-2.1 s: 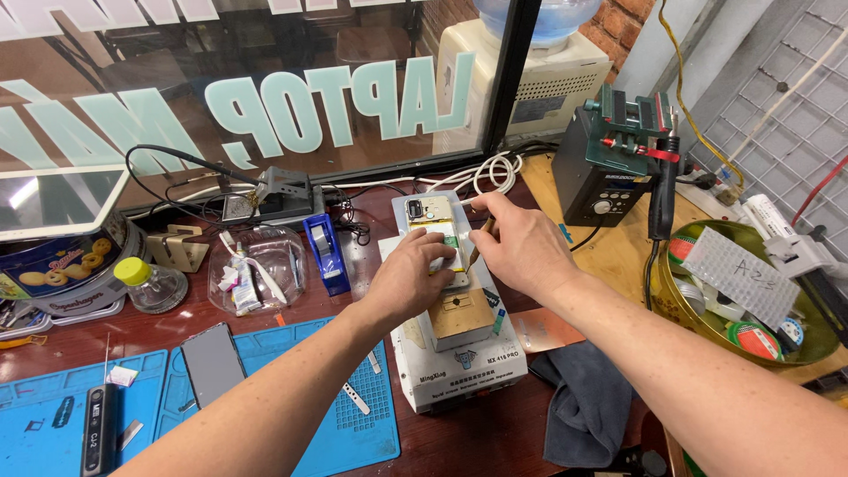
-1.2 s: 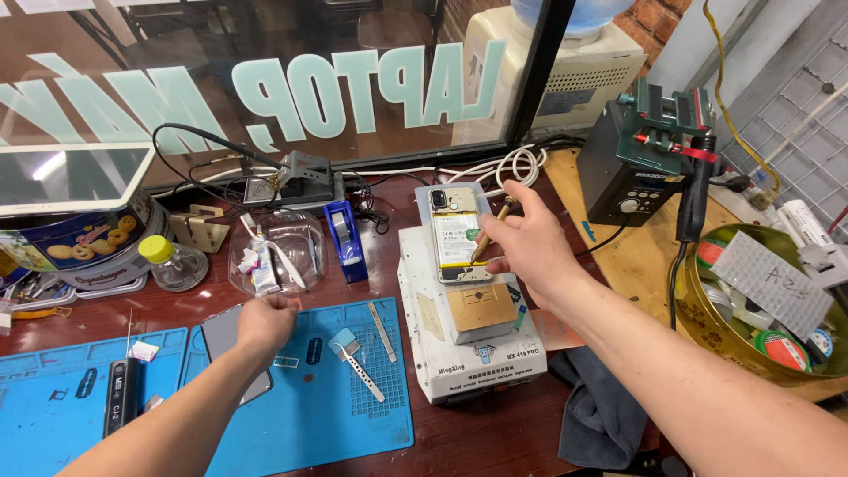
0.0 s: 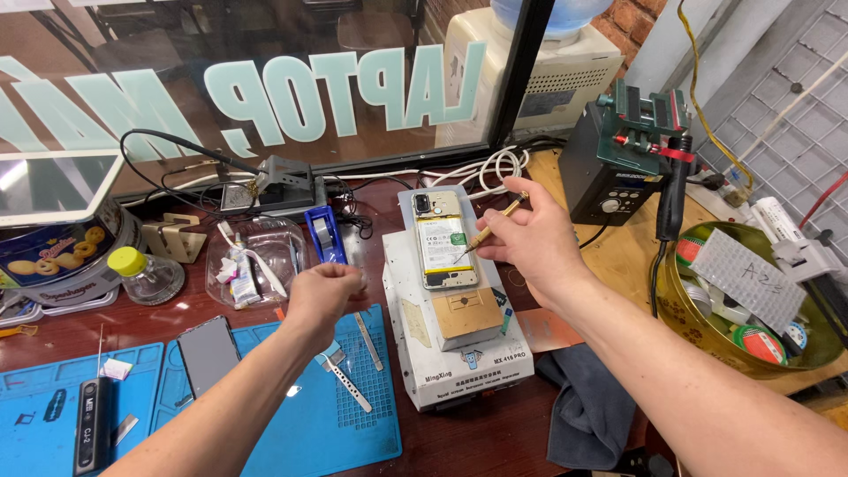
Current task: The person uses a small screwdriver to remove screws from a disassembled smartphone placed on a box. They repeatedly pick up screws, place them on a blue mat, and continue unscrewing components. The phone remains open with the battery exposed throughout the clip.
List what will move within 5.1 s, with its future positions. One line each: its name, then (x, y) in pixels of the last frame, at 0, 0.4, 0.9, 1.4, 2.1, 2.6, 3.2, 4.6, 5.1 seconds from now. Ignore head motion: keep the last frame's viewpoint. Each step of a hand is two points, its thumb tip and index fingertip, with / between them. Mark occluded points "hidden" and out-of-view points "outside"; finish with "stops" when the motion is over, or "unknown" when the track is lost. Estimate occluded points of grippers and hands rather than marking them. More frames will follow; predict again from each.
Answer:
gold precision screwdriver: (490, 228) (499, 202) (496, 204) (465, 192) (459, 232) (460, 237) (457, 245) (448, 243) (446, 241)
left hand: (362, 280)/(362, 280) (430, 243)/(430, 230) (438, 239)/(443, 230) (424, 234)/(426, 225) (421, 281)/(449, 231) (425, 282)/(448, 237) (438, 275)/(435, 241) stops
right hand: (489, 214)/(504, 182) (498, 188)/(519, 152) (495, 191)/(513, 150) (459, 185)/(462, 144) (455, 230)/(444, 192) (448, 237)/(444, 197) (447, 228)/(438, 201) (450, 246)/(432, 204) (443, 244)/(425, 196)

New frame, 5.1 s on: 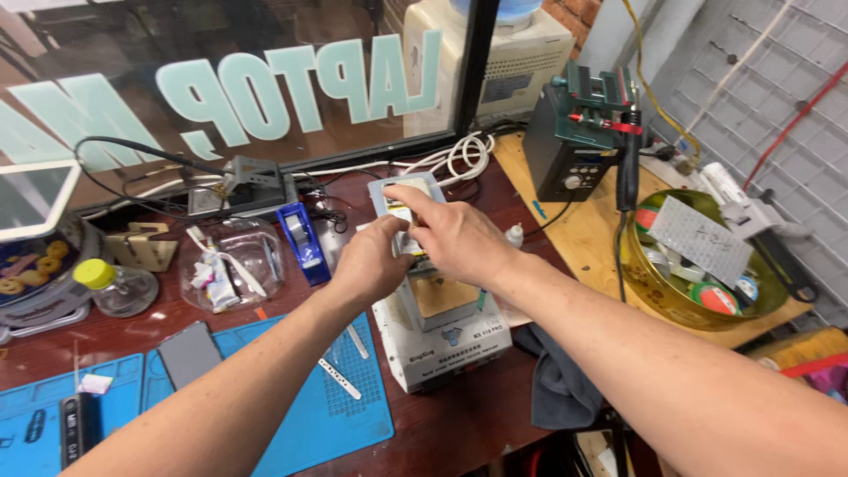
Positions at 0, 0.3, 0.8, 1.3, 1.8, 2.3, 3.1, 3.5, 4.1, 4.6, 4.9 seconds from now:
gold precision screwdriver: (413, 225) (425, 206) (426, 213) (429, 207) (440, 207) (425, 195) (416, 191) (402, 192) (399, 221) (397, 231) (398, 230)
left hand: (409, 260)/(407, 228) (348, 244)/(344, 233) (276, 328)/(281, 315) (295, 338)/(295, 325) (286, 317)/(283, 317) (369, 240)/(372, 239) (367, 226)/(373, 224) (369, 232)/(372, 230) (385, 263)/(396, 223) (372, 281)/(391, 218) (375, 283)/(390, 222)
right hand: (411, 229)/(390, 183) (419, 207)/(415, 148) (422, 214)/(421, 160) (425, 209)/(423, 156) (437, 206)/(441, 154) (422, 191)/(436, 143) (412, 186)/(426, 138) (401, 193)/(397, 140) (395, 214)/(377, 171) (396, 226)/(374, 183) (396, 227)/(376, 184)

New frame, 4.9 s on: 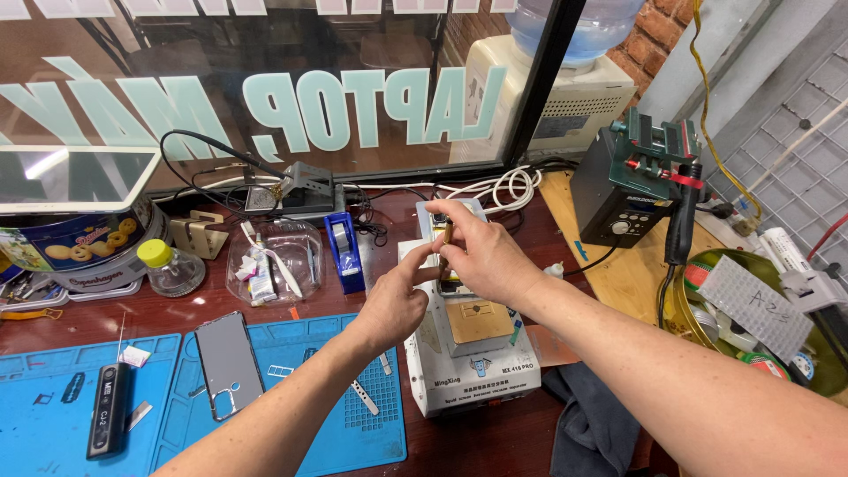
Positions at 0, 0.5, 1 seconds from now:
gold precision screwdriver: (444, 252) (464, 246) (466, 248)
left hand: (413, 300)/(435, 242) (437, 285)/(427, 269) (436, 282)/(432, 282)
right hand: (443, 248)/(429, 205) (462, 238)/(475, 203) (463, 241)/(475, 208)

